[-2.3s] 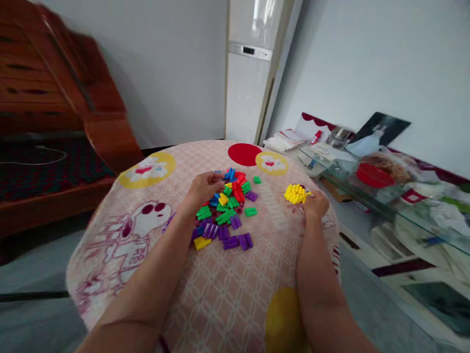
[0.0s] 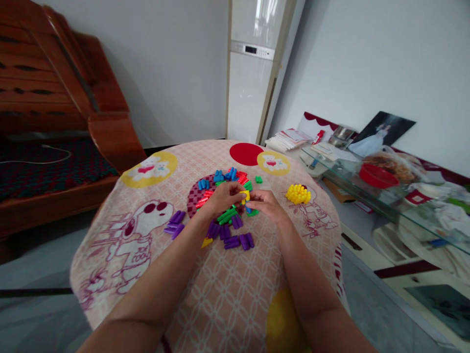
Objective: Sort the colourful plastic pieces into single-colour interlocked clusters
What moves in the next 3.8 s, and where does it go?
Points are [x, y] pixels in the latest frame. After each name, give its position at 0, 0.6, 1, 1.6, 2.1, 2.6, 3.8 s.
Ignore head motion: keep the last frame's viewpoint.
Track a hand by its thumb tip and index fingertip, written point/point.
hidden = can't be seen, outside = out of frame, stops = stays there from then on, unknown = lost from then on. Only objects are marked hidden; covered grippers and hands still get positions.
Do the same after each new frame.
yellow plastic piece: [246, 195] [248, 192] [301, 193] [303, 192] hidden hidden hidden
yellow plastic piece: [230, 185] [230, 185] [230, 185] [230, 185] [235, 187] [240, 189] [297, 195]
left hand: [249, 196]/[245, 195] [249, 198]/[243, 194] [242, 190]/[241, 187] [226, 183]/[227, 180] [231, 191]/[234, 186] [237, 192]/[239, 189] [213, 177]/[213, 173]
right hand: [246, 206]/[246, 202] [251, 193]/[249, 192] [301, 195]/[297, 193] [306, 195]/[304, 194] [267, 194]/[267, 199] [256, 194]/[254, 196] [295, 196]/[294, 194]

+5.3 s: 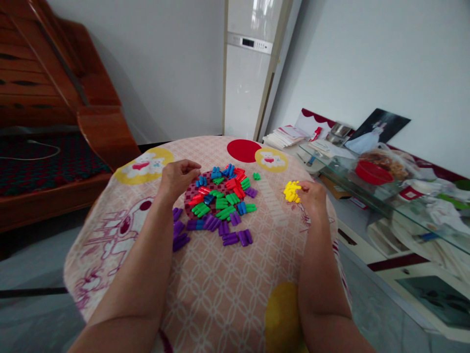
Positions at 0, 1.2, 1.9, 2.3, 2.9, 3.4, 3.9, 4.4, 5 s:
red plastic piece: hidden hidden [206, 202] [206, 202] [206, 202] [206, 202] [253, 185] [256, 178] [260, 178]
left hand: [200, 172]/[201, 169] [193, 181]/[194, 178] [193, 185]/[196, 180] [193, 185]/[197, 182] [193, 186]/[196, 184] [200, 188]/[200, 185] [201, 188]/[197, 186] [203, 197]/[203, 189] [202, 195]/[203, 187]
right hand: [297, 190]/[294, 186] [250, 180]/[248, 177] [219, 184]/[215, 186] [235, 187]/[234, 185] [221, 163]/[218, 169] [214, 194]/[214, 194] [257, 181]/[254, 182] [256, 182]/[254, 182] [261, 178]/[262, 181]

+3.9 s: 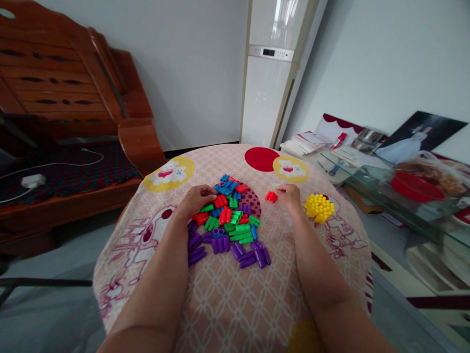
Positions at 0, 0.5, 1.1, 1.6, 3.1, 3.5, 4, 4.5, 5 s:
red plastic piece: [272, 197] [275, 189] [279, 188] [278, 189] hidden hidden hidden hidden hidden
red plastic piece: [220, 201] [220, 200] [220, 199] [228, 200] [275, 190] [273, 191] hidden hidden hidden
red plastic piece: [201, 218] [201, 218] [201, 218] [201, 218] [201, 218] [201, 218] [205, 211] [236, 202] [269, 191]
left hand: [219, 199]/[216, 196] [221, 208]/[221, 199] [220, 207]/[222, 197] [225, 208]/[232, 200] [209, 187]/[209, 185] [202, 205]/[203, 201] [208, 204]/[211, 190] [240, 197]/[242, 190] [230, 189]/[229, 185]
right hand: [276, 192]/[273, 193] [274, 193]/[273, 193] [280, 189]/[281, 192] [285, 183]/[282, 190] [276, 189]/[276, 190] [273, 188]/[271, 191] [264, 190]/[262, 192] [240, 204]/[237, 203] [272, 189]/[273, 191]

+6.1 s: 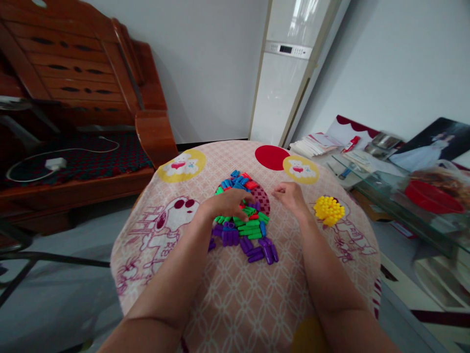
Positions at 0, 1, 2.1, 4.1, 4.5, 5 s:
red plastic piece: [253, 216] [251, 208] [254, 186] hidden [291, 194] hidden
red plastic piece: [230, 194] [230, 194] [230, 194] [230, 194] [229, 192] [255, 190]
left hand: [245, 217]/[252, 206] [237, 207]/[239, 203] [253, 190]/[247, 186] [225, 184]/[227, 181] [230, 192]/[232, 186] [253, 186]/[252, 185]
right hand: [274, 194]/[273, 196] [252, 206]/[256, 209] [255, 194]/[256, 183] unknown

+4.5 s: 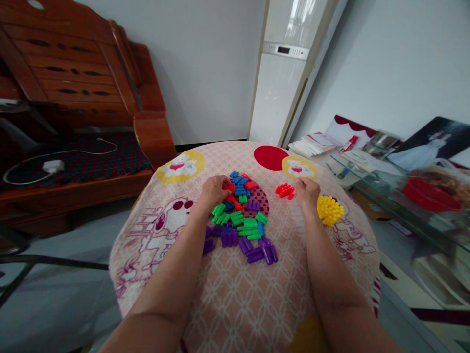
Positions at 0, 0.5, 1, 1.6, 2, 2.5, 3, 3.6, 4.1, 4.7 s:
red plastic piece: [228, 193] [253, 191] [270, 192] [288, 194] [290, 195] [290, 194] hidden hidden hidden hidden
red plastic piece: [250, 184] [250, 184] [250, 184] [250, 184] [250, 184] [250, 184] [250, 184] [269, 177] [298, 197] [290, 196]
left hand: [229, 192]/[231, 187] [252, 187]/[251, 186] [256, 189]/[255, 188] [252, 188]/[253, 187] [247, 186]/[247, 184] [233, 180]/[233, 178] [225, 183]/[227, 179] stops
right hand: [297, 181]/[293, 182] [258, 195]/[257, 187] [275, 190]/[275, 191] [293, 192]/[289, 194] [289, 200]/[291, 194] [289, 200]/[288, 194] [260, 190]/[254, 183] [271, 182]/[272, 182] [303, 201]/[303, 201] [295, 198]/[296, 199]

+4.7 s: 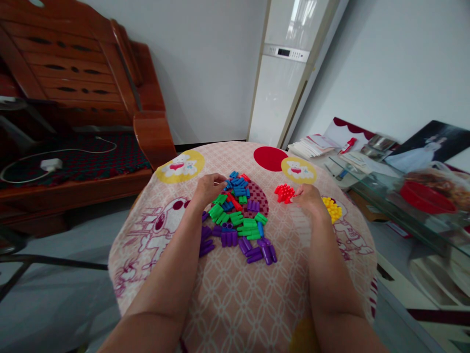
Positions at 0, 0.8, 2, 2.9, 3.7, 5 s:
red plastic piece: [237, 206] [237, 206] [237, 206] [240, 203] [295, 198] hidden
left hand: [225, 185]/[227, 182] [215, 188]/[218, 186] stops
right hand: [295, 199]/[295, 200] [248, 179]/[240, 175] [277, 189]/[274, 193] [242, 204]/[240, 204] [299, 201]/[293, 198] [228, 198]/[228, 198]

